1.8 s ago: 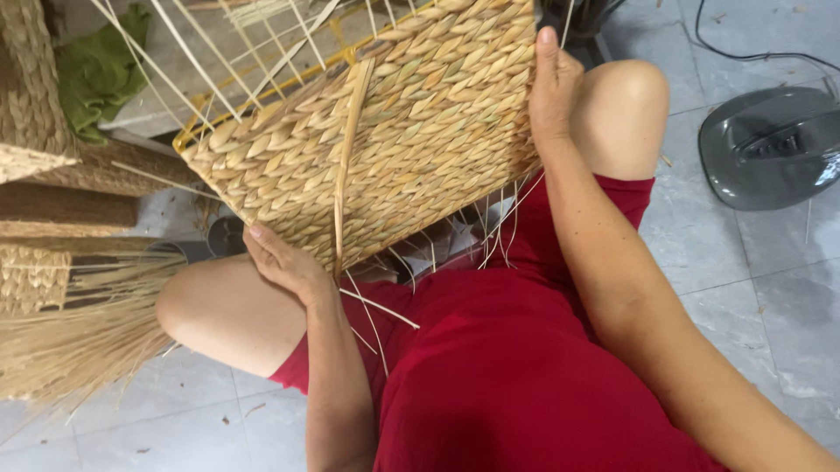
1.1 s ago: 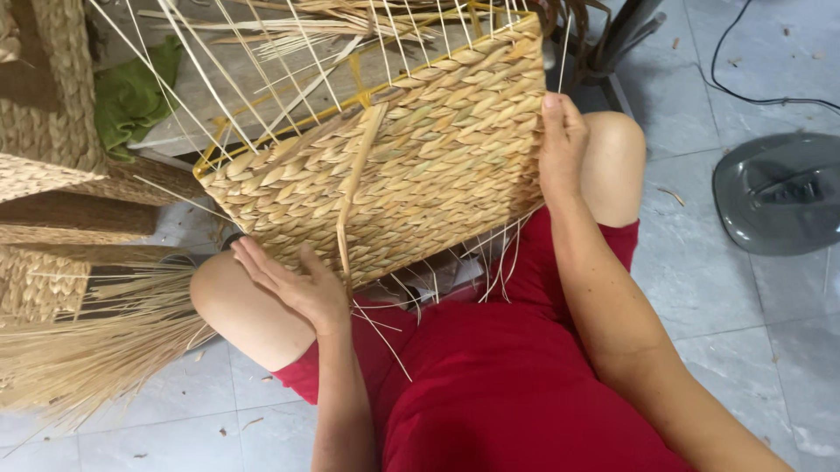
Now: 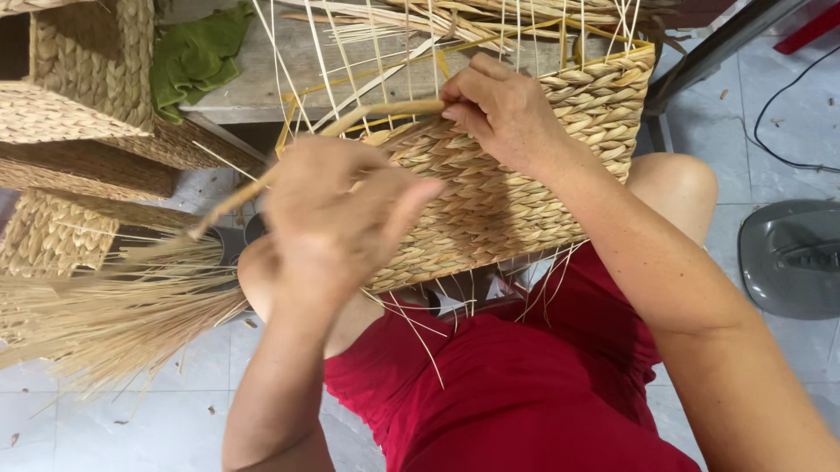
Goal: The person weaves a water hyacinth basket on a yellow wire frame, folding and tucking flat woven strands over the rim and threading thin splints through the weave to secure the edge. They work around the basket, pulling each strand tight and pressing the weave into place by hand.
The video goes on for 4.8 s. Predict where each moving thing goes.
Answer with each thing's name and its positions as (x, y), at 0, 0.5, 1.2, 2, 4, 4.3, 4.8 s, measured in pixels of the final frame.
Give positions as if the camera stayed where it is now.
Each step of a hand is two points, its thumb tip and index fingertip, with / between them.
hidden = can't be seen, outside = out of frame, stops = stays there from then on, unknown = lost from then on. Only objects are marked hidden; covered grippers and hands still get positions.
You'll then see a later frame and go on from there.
flat tan water hyacinth strand: (282, 170) (434, 24) (311, 203) (295, 221) (338, 225) stops
left hand: (425, 172)/(397, 169) (445, 87)/(446, 86) (378, 162)/(373, 133) (404, 125)/(391, 118) (260, 181)/(268, 185) stops
right hand: (448, 109)/(455, 97) (458, 89)/(462, 79) (442, 101)/(451, 95) (431, 104)/(438, 93) outside outside outside

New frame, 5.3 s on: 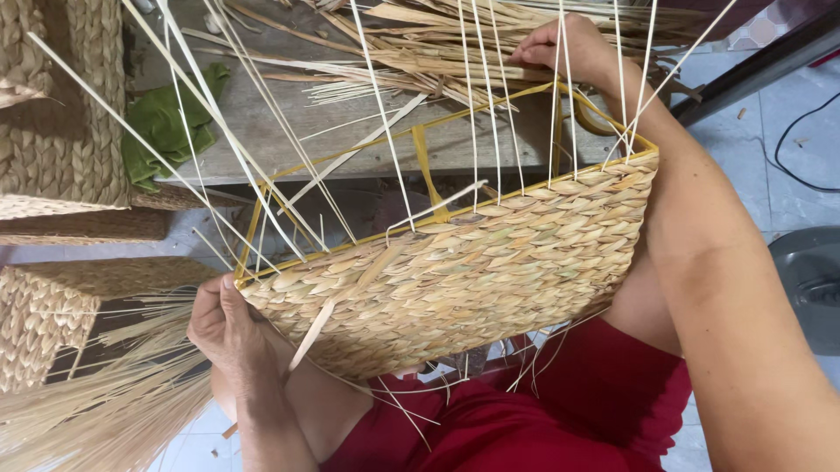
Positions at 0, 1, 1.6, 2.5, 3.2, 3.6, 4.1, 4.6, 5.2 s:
flat tan water hyacinth strand: (312, 334) (312, 334) (312, 334) (312, 334) (275, 297) (278, 305) (262, 312) (118, 317) (381, 147)
long tapered water hyacinth strand: hidden outside (501, 357) hidden (234, 326) (241, 334) (232, 341) (235, 360) (238, 384)
thin pale splint: (440, 206) (440, 206) (440, 206) (440, 206) (563, 312) (360, 184) (360, 184) hidden hidden
left hand: (225, 281)/(243, 282) (203, 286)/(215, 283) (486, 326)/(470, 266) unknown
right hand: (520, 54)/(512, 51) outside (502, 410)/(508, 404) (469, 262)/(460, 244) (429, 256)/(437, 255) (399, 253)/(406, 257) (395, 189)/(401, 188) (368, 225)/(375, 222) (389, 206)/(386, 200)

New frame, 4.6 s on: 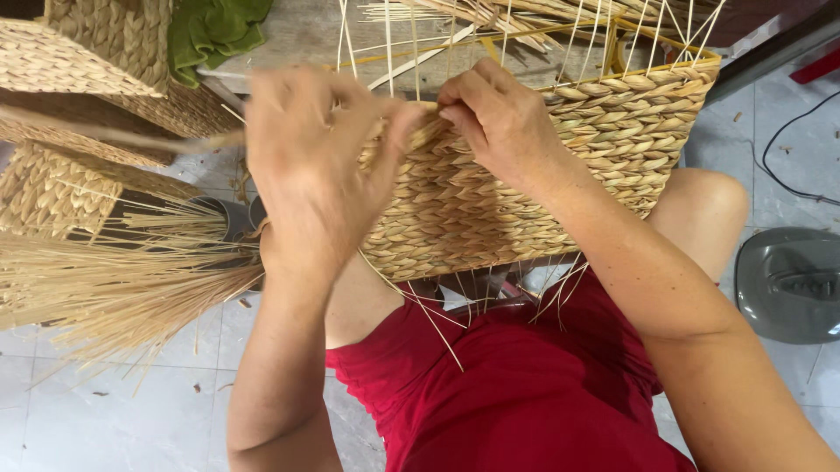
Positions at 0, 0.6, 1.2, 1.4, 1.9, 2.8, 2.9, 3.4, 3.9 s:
flat tan water hyacinth strand: (197, 144) (461, 34) (277, 162) (294, 168) (281, 166) (294, 197) (296, 201) (307, 234) hidden
long tapered water hyacinth strand: (303, 209) (307, 228) (366, 210) (310, 255) (295, 180) (247, 180) (236, 197) (243, 206) (244, 227)
left hand: (404, 121)/(389, 118) (452, 111)/(450, 97) (369, 142)/(365, 129) (407, 163)/(391, 133) (404, 140)/(406, 124) (412, 74)/(416, 73) (389, 81)/(406, 90) (406, 140)/(385, 106) (397, 165)/(386, 138)
right hand: (441, 105)/(451, 98) (461, 92)/(461, 82) (441, 101)/(453, 95) (444, 97)/(456, 93) (451, 115)/(447, 109) (449, 100)/(447, 81) (444, 98)/(444, 82) (434, 115)/(421, 111) (423, 103)/(431, 101)

